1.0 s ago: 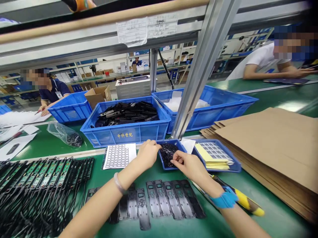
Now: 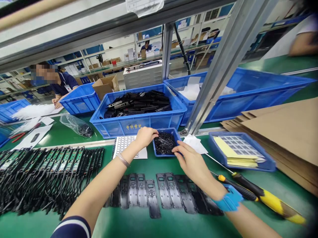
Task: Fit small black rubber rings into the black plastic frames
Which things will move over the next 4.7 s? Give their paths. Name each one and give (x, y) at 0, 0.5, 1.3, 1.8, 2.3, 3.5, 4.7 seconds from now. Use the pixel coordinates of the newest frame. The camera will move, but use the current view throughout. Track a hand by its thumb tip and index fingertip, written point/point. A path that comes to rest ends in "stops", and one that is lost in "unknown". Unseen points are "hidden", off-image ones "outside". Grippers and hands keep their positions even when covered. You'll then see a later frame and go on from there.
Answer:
small blue tray of black rubber rings: (166, 143) (159, 141) stops
left hand: (158, 135)/(158, 135) (152, 149)/(158, 150) (161, 185)/(167, 186) (157, 186)/(159, 187) (159, 183)/(159, 188) (161, 148)/(165, 146) (174, 189)/(179, 191)
right hand: (178, 152)/(172, 152) (174, 171)/(172, 171) (171, 185)/(170, 190) (160, 142)/(158, 145) (194, 174)/(194, 175) (189, 184)/(188, 188) (165, 142)/(164, 144)

